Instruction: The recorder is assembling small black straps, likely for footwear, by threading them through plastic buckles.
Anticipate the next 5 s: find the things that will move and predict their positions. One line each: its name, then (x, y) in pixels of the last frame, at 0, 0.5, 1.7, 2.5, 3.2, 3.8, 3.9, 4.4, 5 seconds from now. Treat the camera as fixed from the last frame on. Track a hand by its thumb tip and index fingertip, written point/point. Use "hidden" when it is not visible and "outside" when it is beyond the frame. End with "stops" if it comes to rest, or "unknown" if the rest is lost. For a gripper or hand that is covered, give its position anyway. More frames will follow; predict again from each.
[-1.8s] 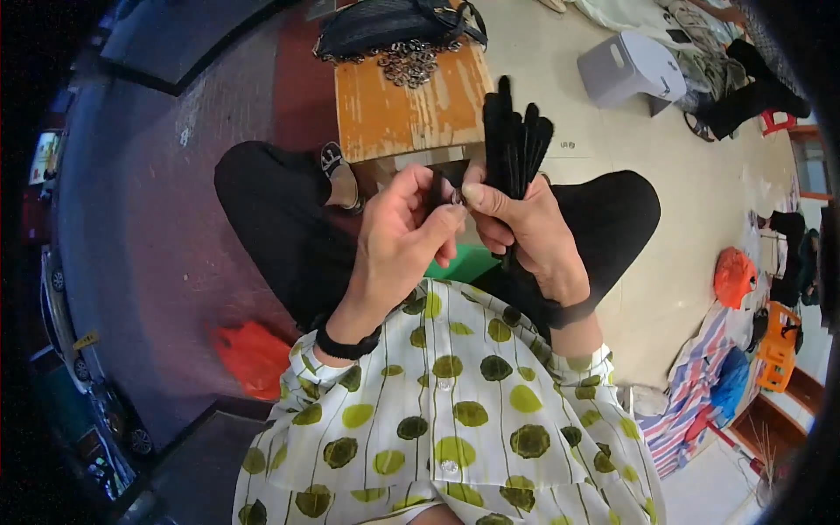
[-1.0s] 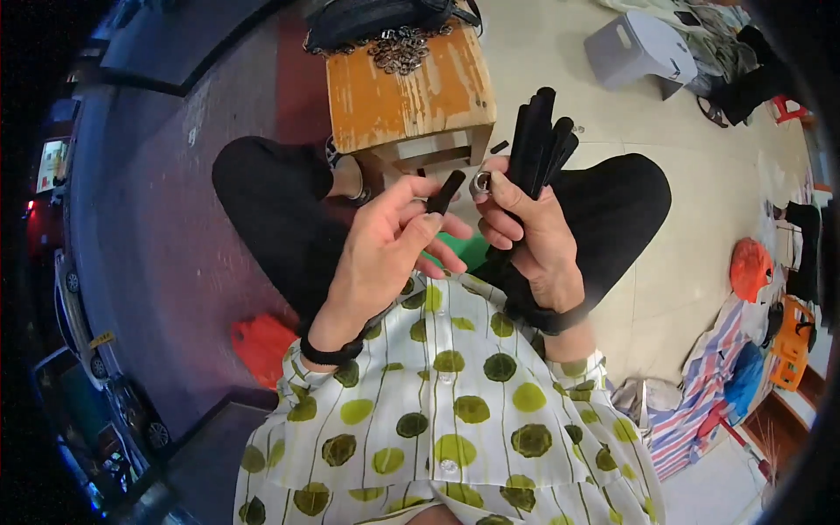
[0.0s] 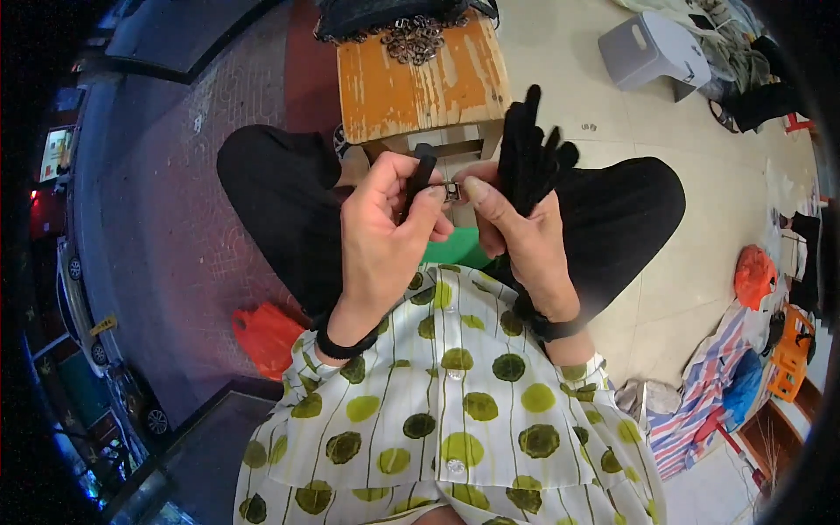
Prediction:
bundle of black straps: (529, 157) (547, 142) (485, 180) (530, 153) (531, 156) (519, 171) (529, 163) (563, 148) (565, 145)
short black strap: (420, 177) (427, 187) (437, 211) (448, 186) (469, 173) (463, 193) (462, 187) (460, 215) (463, 228)
small metal buckle: (451, 192) (480, 171) hidden hidden hidden hidden hidden (490, 207) (457, 204)
left hand: (438, 190)/(434, 183) (431, 201)/(443, 166) (437, 233)/(433, 212) (463, 187)/(446, 180) (488, 170)/(480, 156) (486, 188)/(476, 175) (481, 194)/(471, 178) (480, 218)/(462, 196) (433, 189)/(461, 193)
right hand: (474, 189)/(467, 189) (500, 163)/(490, 170) (454, 205)/(455, 241) (485, 163)/(485, 175) (492, 162)/(493, 168) (485, 180)/(488, 192) (491, 173)/(495, 181) (505, 176)/(507, 191) (501, 174)/(491, 166)

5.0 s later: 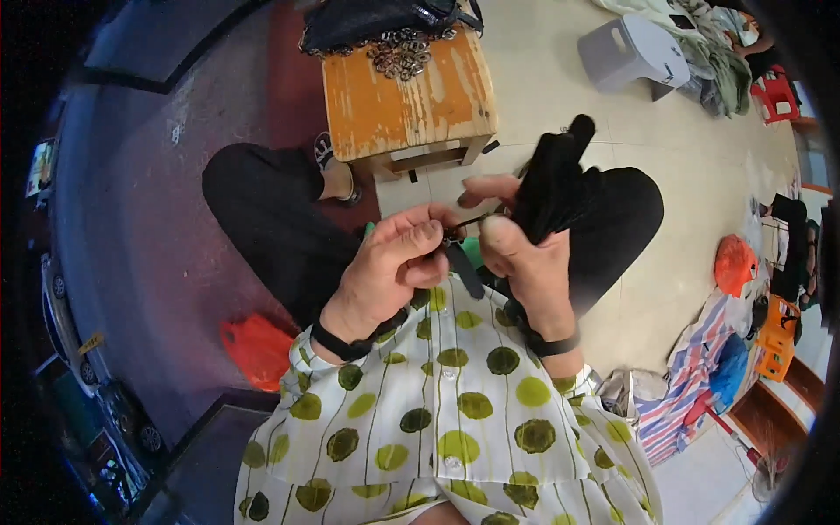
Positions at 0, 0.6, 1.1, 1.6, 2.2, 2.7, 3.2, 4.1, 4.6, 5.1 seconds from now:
bundle of black straps: (555, 181) (549, 182) (536, 175) (559, 169) (564, 171) (581, 172) (571, 164) (556, 174) (565, 166) (561, 166)
short black strap: (459, 260) (460, 247) (468, 242) (512, 252) (531, 263) (529, 269) (521, 265) (509, 281) (531, 266) (538, 274)
small metal buckle: (453, 236) (477, 223) (481, 219) hidden hidden hidden hidden hidden hidden hidden
black strap with fastened buckle: hidden hidden (375, 3) (430, 74) (504, 198) (503, 212) (490, 210) (478, 207) (486, 232) (493, 238)
left hand: (430, 224)/(455, 224) (410, 145)/(399, 133) (376, 6)/(336, 3) (419, 42)/(417, 45) (481, 217)/(476, 182) (491, 234)/(487, 251) (483, 234)/(489, 250) (472, 224)/(463, 213) (468, 219)/(507, 250) (475, 228)/(511, 273)
right hand: (496, 211)/(485, 200) (490, 207)/(496, 200) (493, 198)/(495, 193) (524, 186)/(512, 182) (527, 188)/(517, 201) (523, 186)/(532, 179) (510, 188)/(512, 193) (489, 203)/(501, 195) (510, 192)/(512, 197) (505, 203)/(504, 197)

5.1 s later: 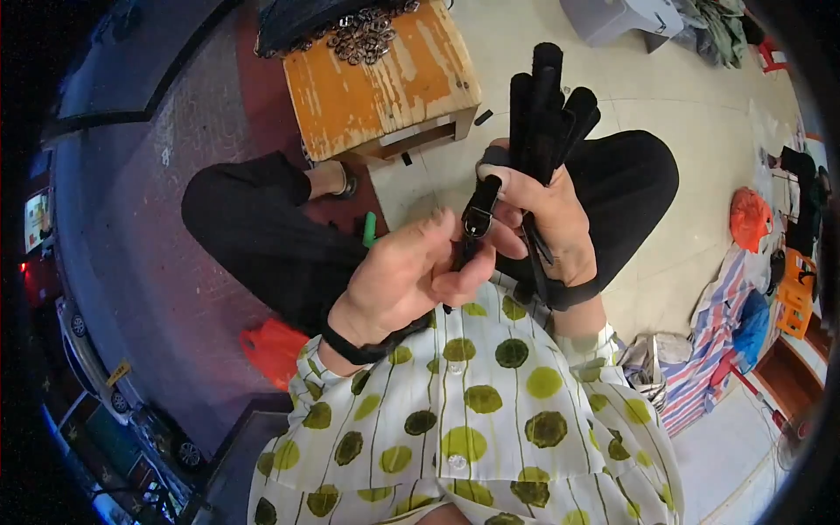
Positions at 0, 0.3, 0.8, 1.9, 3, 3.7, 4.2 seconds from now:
bundle of black straps: (546, 121) (529, 126) (523, 127) (542, 136) (552, 131) (536, 132) (536, 139)
short black strap: (535, 247) (529, 248) (514, 252) (515, 253) (511, 250) (510, 250) (515, 262)
black strap with fastened buckle: (478, 213) (477, 194) (456, 186) (456, 183) (468, 187) (459, 192) (455, 207)
left hand: (453, 205)/(504, 249) (474, 222)/(492, 237) (453, 205)/(473, 222) (442, 210)/(429, 164) (446, 206)/(451, 211) (447, 227)/(469, 250) (436, 231)/(463, 259)
right hand: (486, 171)/(487, 164) (481, 178)/(483, 176) (472, 173)/(483, 187) (491, 169)/(487, 167) (485, 157)/(493, 163) (477, 169)/(475, 172) (475, 191)/(474, 193)

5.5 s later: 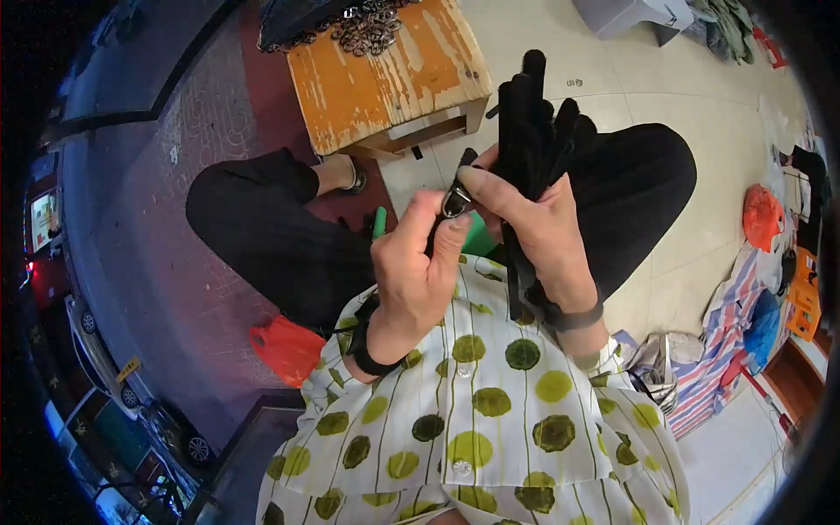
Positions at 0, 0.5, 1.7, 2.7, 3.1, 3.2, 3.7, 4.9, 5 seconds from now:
bundle of black straps: (534, 135) (535, 123) (551, 118) (474, 139) (471, 124) (477, 133) (513, 137) (523, 157) (525, 156)
short black strap: (514, 266) (530, 239) (525, 224) (468, 250) (444, 261) (433, 248) (438, 259) (408, 245) (408, 245)
black strap with fastened buckle: (455, 198) (458, 184) (437, 191) hidden hidden hidden hidden hidden hidden
left hand: (463, 214)/(450, 208) (455, 213)/(469, 221) (444, 220)/(454, 171) (363, 310)/(368, 305) (317, 274)/(322, 251) (409, 260)/(393, 230) (436, 246)/(436, 237) (422, 248)/(400, 227) (424, 250)/(401, 228)
right hand: (471, 178)/(475, 180) (493, 146)/(484, 165) (507, 132)/(488, 140) (453, 161)/(445, 171) (420, 155)/(410, 158) (414, 165)/(407, 164) (459, 181)/(442, 181) (451, 202)/(447, 191) (448, 202)/(448, 190)

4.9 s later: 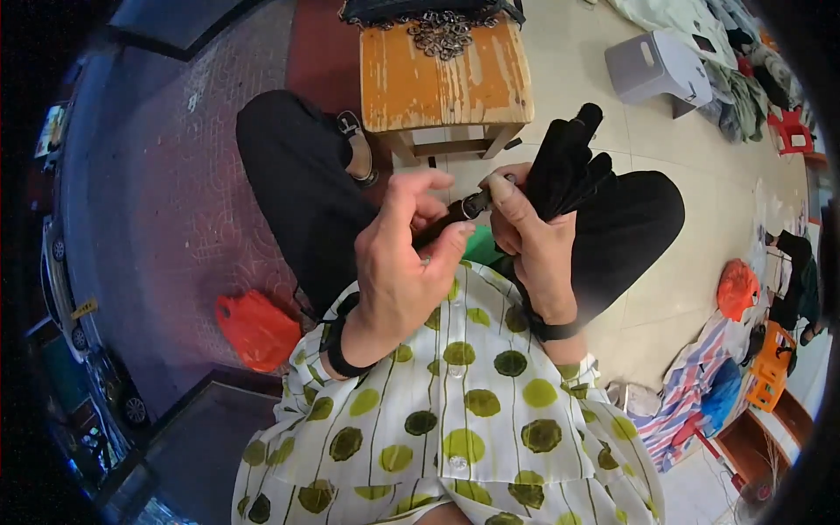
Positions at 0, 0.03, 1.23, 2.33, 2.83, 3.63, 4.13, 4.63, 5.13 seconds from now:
bundle of black straps: (566, 167) (565, 167) (546, 172) (571, 145) (572, 148) (556, 155) (554, 166) (549, 172) (537, 179)
short black strap: (449, 218) (448, 218) (460, 200) (491, 203) (485, 206) (471, 200) (465, 205) (460, 199) (455, 187)
small metal buckle: (472, 206) (472, 206) hidden (485, 226) (477, 232) (457, 223) (449, 224) (452, 210) (444, 200)
left hand: (460, 224)/(448, 198) (460, 227)/(449, 199) (463, 203)/(455, 184) (473, 226)/(484, 218) (468, 238)/(458, 225) (454, 222)/(446, 211) (448, 222)/(436, 214) (446, 212)/(440, 205) (442, 200)/(434, 199)
right hand: (500, 187)/(493, 181) (496, 188)/(493, 181) (490, 180)/(505, 172) (506, 173)/(507, 180) (502, 177)/(504, 187) (495, 185)/(492, 194) (484, 195)/(482, 203) (472, 199)/(474, 191) (461, 209)/(466, 197)

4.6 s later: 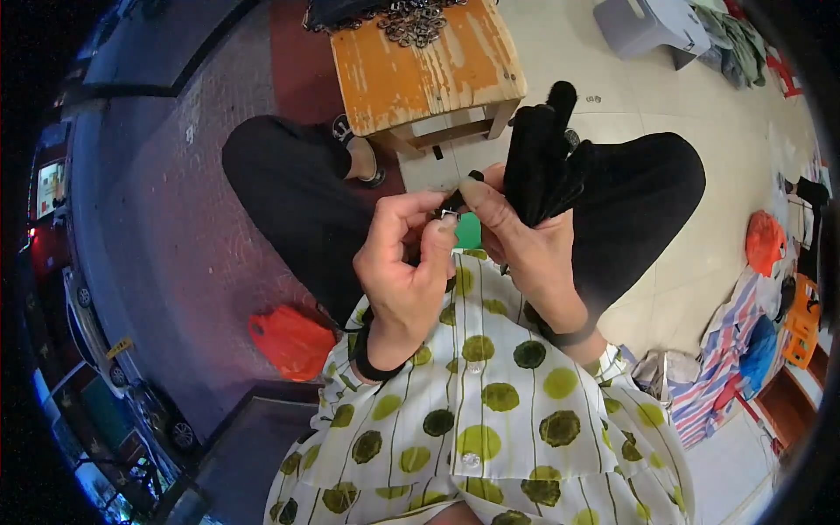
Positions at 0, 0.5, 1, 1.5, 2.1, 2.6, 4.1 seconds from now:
bundle of black straps: (545, 157) (533, 167) (543, 184) (530, 168) (564, 169) (554, 163) (531, 147)
short black strap: (454, 201) (446, 190) (447, 234) (447, 232) (460, 206) (431, 222) (464, 219)
small metal buckle: (448, 214) (437, 205) (442, 211) (444, 217) (456, 206) (449, 210) (462, 242)
left hand: (443, 217)/(436, 210) (434, 206)/(427, 205) (436, 217)/(433, 211) (440, 230)/(430, 215) (448, 220)/(443, 204) (440, 219)/(424, 197) (460, 250)/(444, 229)
right hand: (465, 200)/(468, 189) (455, 213)/(460, 197) (458, 217)/(458, 195) (459, 220)/(461, 197) (474, 208)/(478, 185) (483, 201)/(472, 189) (474, 197)/(481, 201)

